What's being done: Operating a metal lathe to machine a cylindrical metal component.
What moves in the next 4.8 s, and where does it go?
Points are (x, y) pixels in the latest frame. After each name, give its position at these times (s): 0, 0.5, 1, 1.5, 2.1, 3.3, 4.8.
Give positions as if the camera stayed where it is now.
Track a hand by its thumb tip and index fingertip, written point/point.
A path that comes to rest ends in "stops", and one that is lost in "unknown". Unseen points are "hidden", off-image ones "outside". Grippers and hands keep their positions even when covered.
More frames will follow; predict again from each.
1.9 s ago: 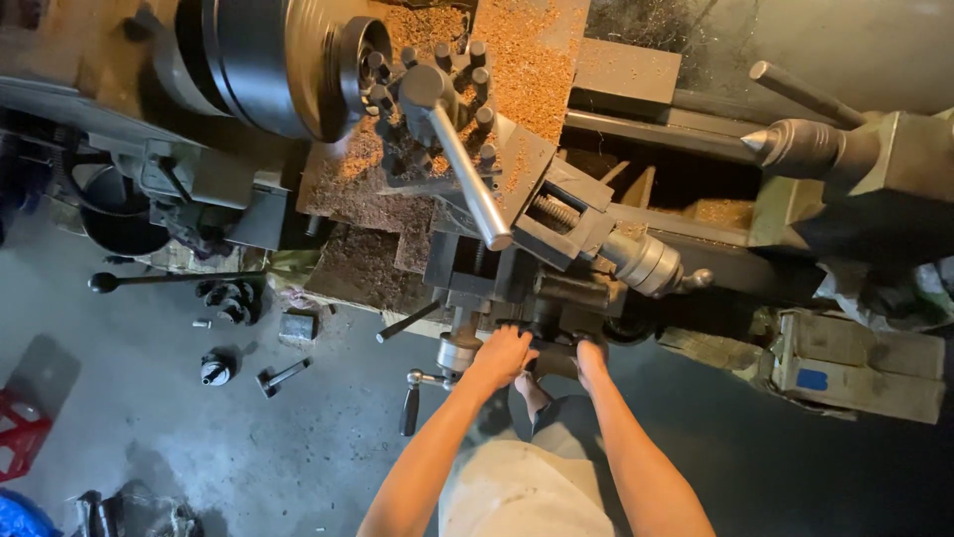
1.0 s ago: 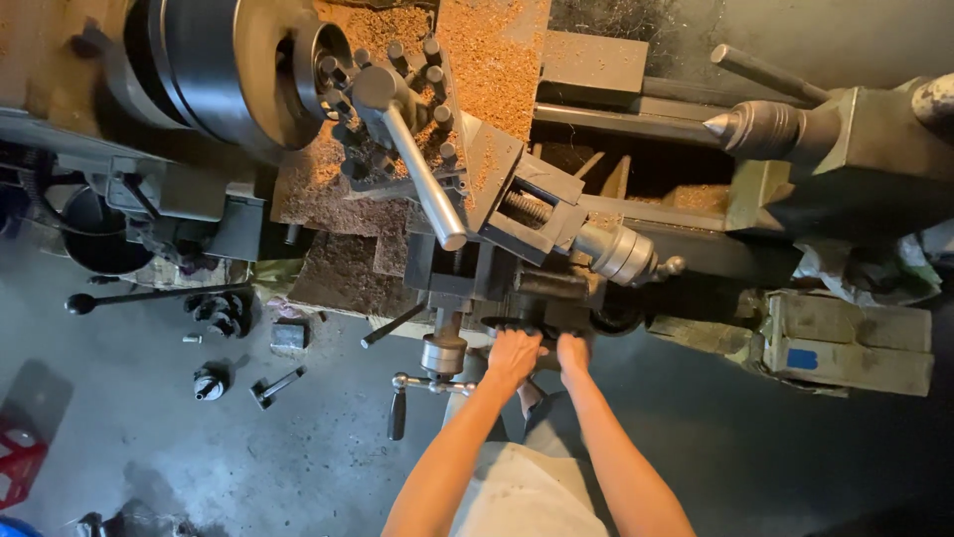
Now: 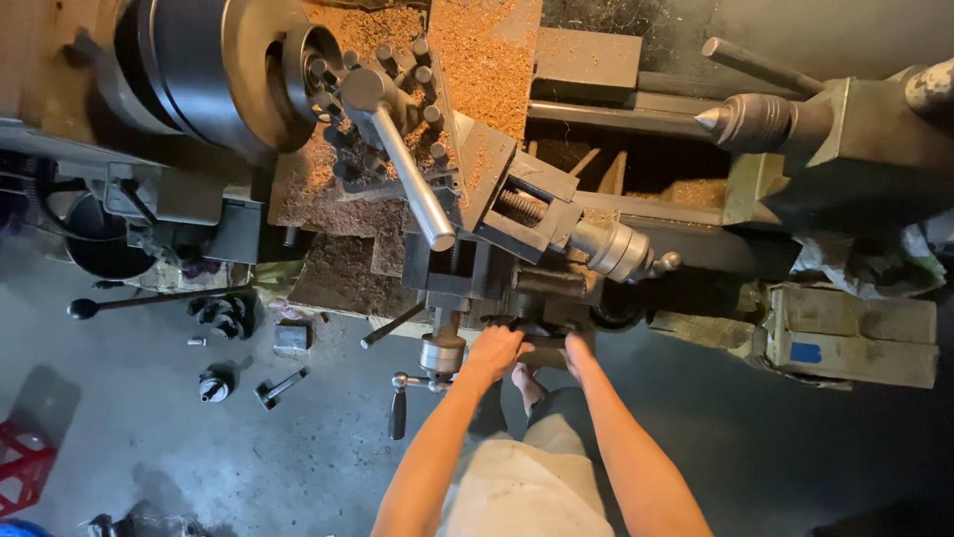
right hand: (568, 332)/(566, 317) (571, 324)/(572, 318) (558, 330)/(552, 335) (562, 330)/(561, 317) (576, 324)/(573, 322) (560, 325)/(557, 313) (555, 327)/(556, 319)

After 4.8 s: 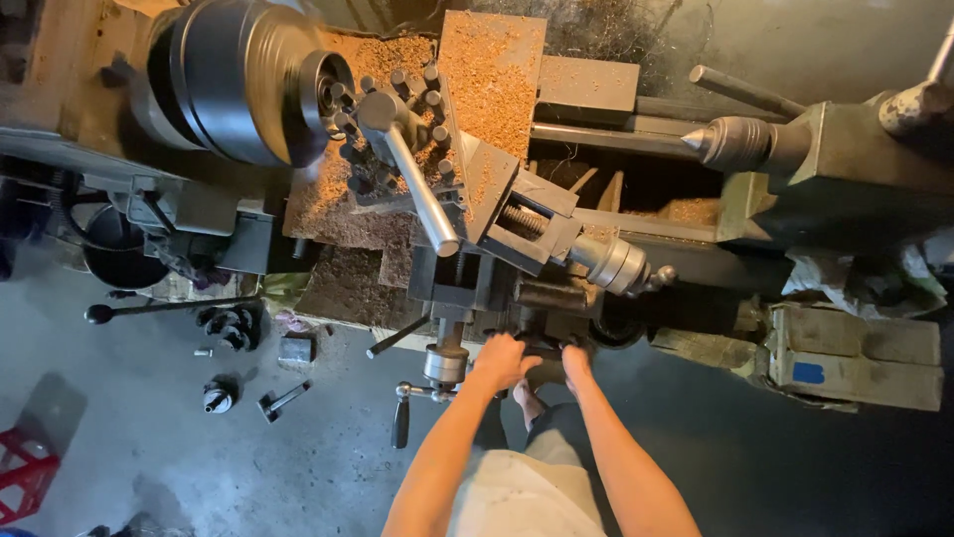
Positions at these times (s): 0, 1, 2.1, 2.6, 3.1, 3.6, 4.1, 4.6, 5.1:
left hand: (539, 361)/(516, 357) (549, 358)/(536, 355) (545, 361)/(521, 357) (552, 357)/(533, 352) (542, 362)/(522, 354) (544, 363)/(518, 360) (557, 360)/(534, 354) (564, 363)/(543, 354) (541, 361)/(523, 355)

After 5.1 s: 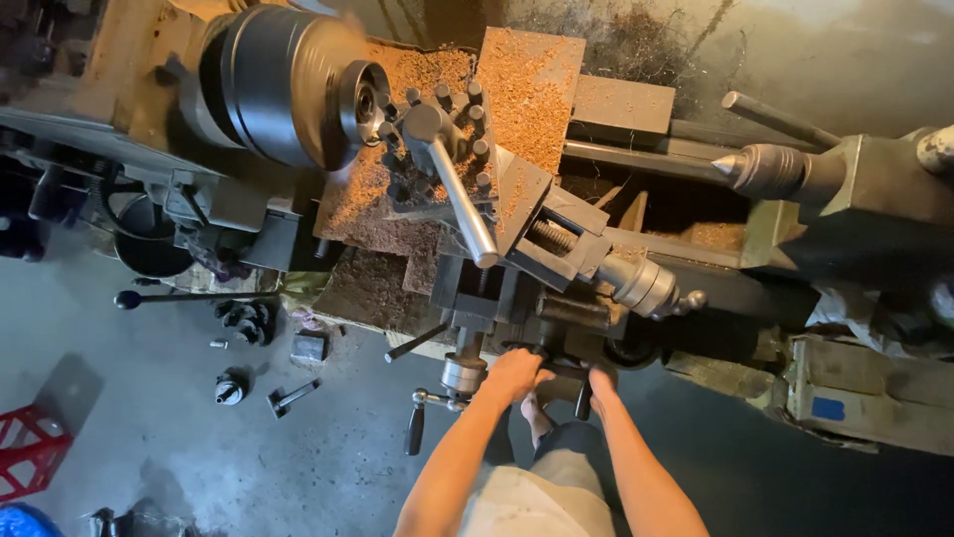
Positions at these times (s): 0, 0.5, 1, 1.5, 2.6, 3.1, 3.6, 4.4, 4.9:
left hand: (553, 378)/(535, 371) (561, 380)/(542, 375) (573, 383)/(559, 373) (572, 392)/(566, 370) (454, 398)/(412, 376) (453, 410)/(417, 389) (456, 404)/(415, 386) (457, 403)/(431, 382) (537, 407)/(533, 376)
right hand: (583, 358)/(580, 356) (581, 353)/(576, 354) (580, 361)/(573, 360) (589, 354)/(584, 355) (548, 365)/(567, 369) (586, 365)/(580, 366) (584, 365)/(580, 363) (600, 374)/(593, 377) (553, 441)/(543, 444)

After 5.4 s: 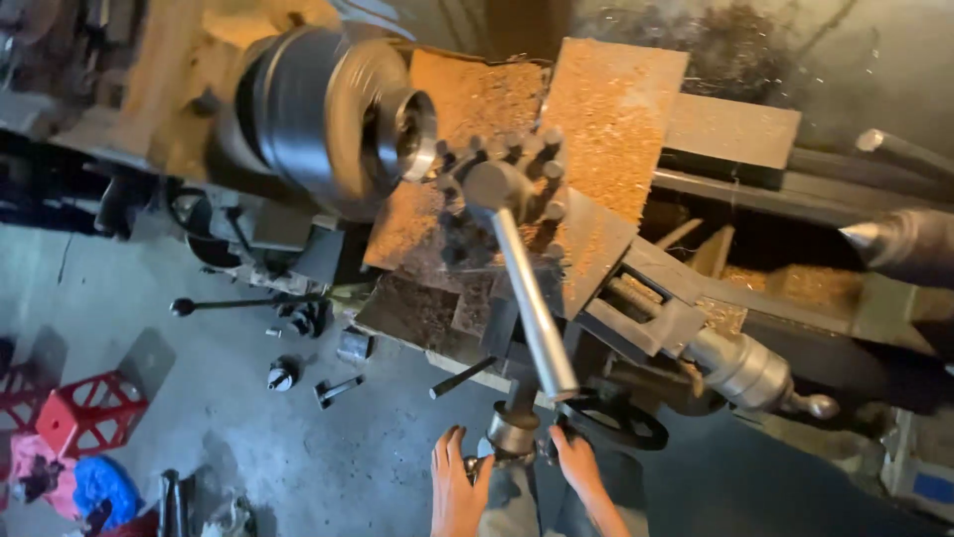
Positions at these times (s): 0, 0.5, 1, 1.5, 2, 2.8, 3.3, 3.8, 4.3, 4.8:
black carriage handwheel: (611, 419) (594, 416) (596, 422) (595, 426) (595, 427) (607, 439) (617, 441) (655, 440) stops
chrome cross-slide crank with black grip: (504, 456) (470, 465) (478, 465) (479, 458) (485, 458) (502, 490) stops
tool post with long steel lever: (499, 207) (499, 207) (499, 207) (499, 207) (499, 207) (499, 207) (499, 207) (499, 207) (543, 224) (516, 219)
small black switch lever: (240, 231) (240, 231) (240, 231) (240, 231) (240, 231) (240, 231) (240, 231) (214, 238) (237, 229) (242, 243)
left hand: (487, 459)/(460, 432) (478, 462)/(459, 431) (486, 466)/(472, 430) (487, 465)/(474, 427) (489, 465)/(474, 425) (578, 489)/(576, 453) (592, 502)/(591, 464) (238, 263)/(212, 261) (230, 249)/(197, 226) (372, 429)/(382, 413)
right hand: (558, 429)/(551, 443) (604, 433)/(619, 430) (626, 457)/(638, 466) (611, 436)/(620, 432) (603, 441)/(616, 436) (566, 478)/(560, 472) (631, 489)/(618, 493) unknown

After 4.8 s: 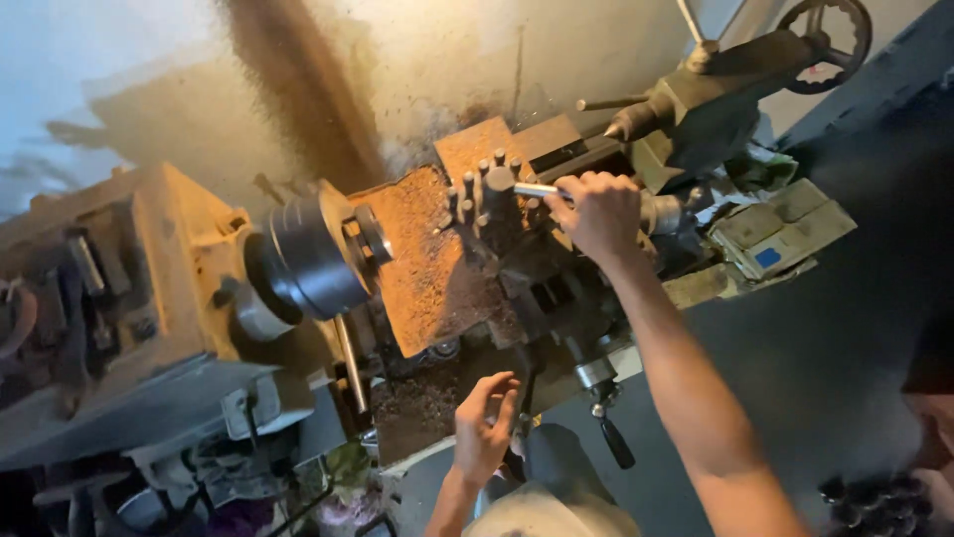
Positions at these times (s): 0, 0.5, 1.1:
tool post with long steel lever: (498, 200) (522, 192) (519, 182)
left hand: (508, 391)/(506, 373) (534, 293)/(531, 271) (299, 198)/(296, 190)
right hand: (548, 196)/(565, 189) (578, 193)/(587, 186) (589, 187)/(596, 179)

